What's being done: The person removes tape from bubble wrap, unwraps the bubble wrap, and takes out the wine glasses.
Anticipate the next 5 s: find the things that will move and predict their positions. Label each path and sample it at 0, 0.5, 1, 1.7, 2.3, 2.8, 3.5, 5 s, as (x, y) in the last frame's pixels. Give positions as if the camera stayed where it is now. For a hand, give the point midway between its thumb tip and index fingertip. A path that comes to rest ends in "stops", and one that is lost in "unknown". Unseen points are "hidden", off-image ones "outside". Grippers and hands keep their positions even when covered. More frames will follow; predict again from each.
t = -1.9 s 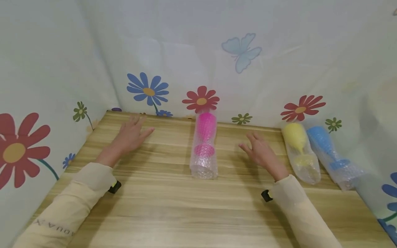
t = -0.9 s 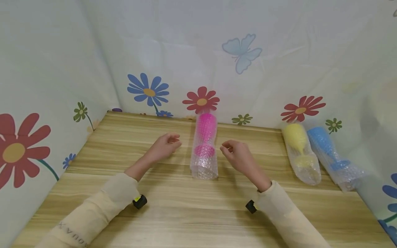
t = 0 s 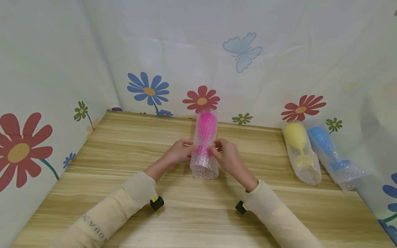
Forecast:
pink wine glass: (206, 134) (207, 135) (208, 139) (207, 142) (203, 144) (200, 146) stops
bubble wrap sheet: (205, 147) (207, 148) (206, 152) (204, 155) (200, 158) (198, 160) (200, 161) (200, 164)
left hand: (191, 144) (194, 146) (197, 154) (196, 152) (194, 154) (193, 156) (195, 156) (199, 156)
right hand: (207, 145) (209, 149) (208, 149) (208, 156) (206, 163) (205, 165) (200, 169) (199, 169)

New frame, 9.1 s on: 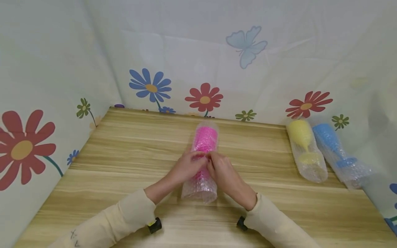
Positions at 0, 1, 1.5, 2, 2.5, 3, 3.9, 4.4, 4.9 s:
clear tape strip: hidden hidden hidden hidden hidden (199, 162) (204, 164) (208, 162) (222, 168)
left hand: (203, 155) (201, 158) (200, 161) (200, 162) (200, 163) (203, 165) (198, 162) (199, 163) (194, 161)
right hand: (203, 159) (199, 160) (197, 163) (200, 164) (196, 166) (193, 166) (201, 158) (204, 156) (225, 159)

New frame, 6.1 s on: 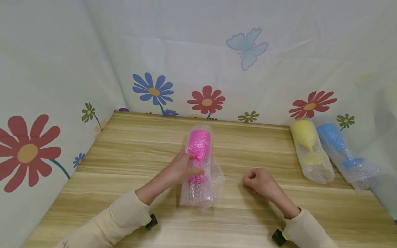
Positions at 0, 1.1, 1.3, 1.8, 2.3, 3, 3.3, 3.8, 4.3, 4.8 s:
pink wine glass: (198, 152) (199, 153) (200, 153) (198, 154) (199, 158) (199, 160) (201, 161) (202, 161) (201, 160) (198, 160)
bubble wrap sheet: (200, 169) (200, 170) (201, 170) (202, 171) (201, 176) (202, 178) (205, 179) (205, 180) (204, 180) (202, 179)
left hand: (196, 161) (196, 163) (196, 161) (192, 156) (194, 148) (194, 146) (198, 148) stops
right hand: (240, 181) (210, 166) (210, 162) (208, 157) (207, 159) (208, 155) (207, 152) (208, 153) (209, 149) (207, 147)

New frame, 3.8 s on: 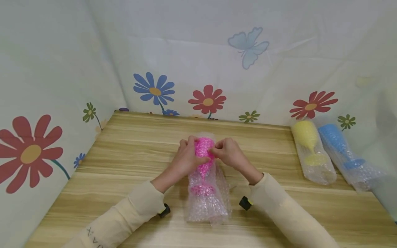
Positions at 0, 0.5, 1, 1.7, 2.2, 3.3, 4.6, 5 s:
pink wine glass: (203, 161) (202, 161) (199, 161) (193, 160) (193, 160) (194, 160) (191, 158) (189, 158)
bubble wrap sheet: (207, 180) (205, 180) (203, 180) (196, 179) (197, 179) (198, 179) (195, 180) (195, 180)
left hand: (200, 149) (197, 149) (198, 150) (190, 150) (189, 150) (190, 150) (197, 156) (197, 157)
right hand: (209, 153) (210, 149) (208, 147) (212, 143) (224, 148) (210, 167) (207, 173) (208, 173)

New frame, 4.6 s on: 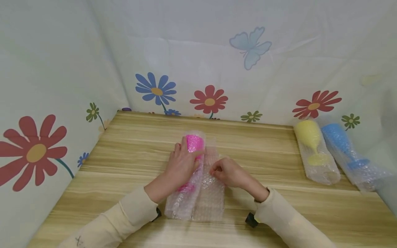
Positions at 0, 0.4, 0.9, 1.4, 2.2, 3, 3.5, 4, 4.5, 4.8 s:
pink wine glass: (192, 158) (190, 158) (185, 157) (183, 157) (183, 158) (183, 157) (178, 157) stops
left hand: (198, 155) (198, 157) (189, 155) (187, 154) (178, 156) (180, 156) (172, 157) (169, 157) stops
right hand: (209, 173) (209, 172) (209, 172) (210, 172) (217, 173) (221, 173) stops

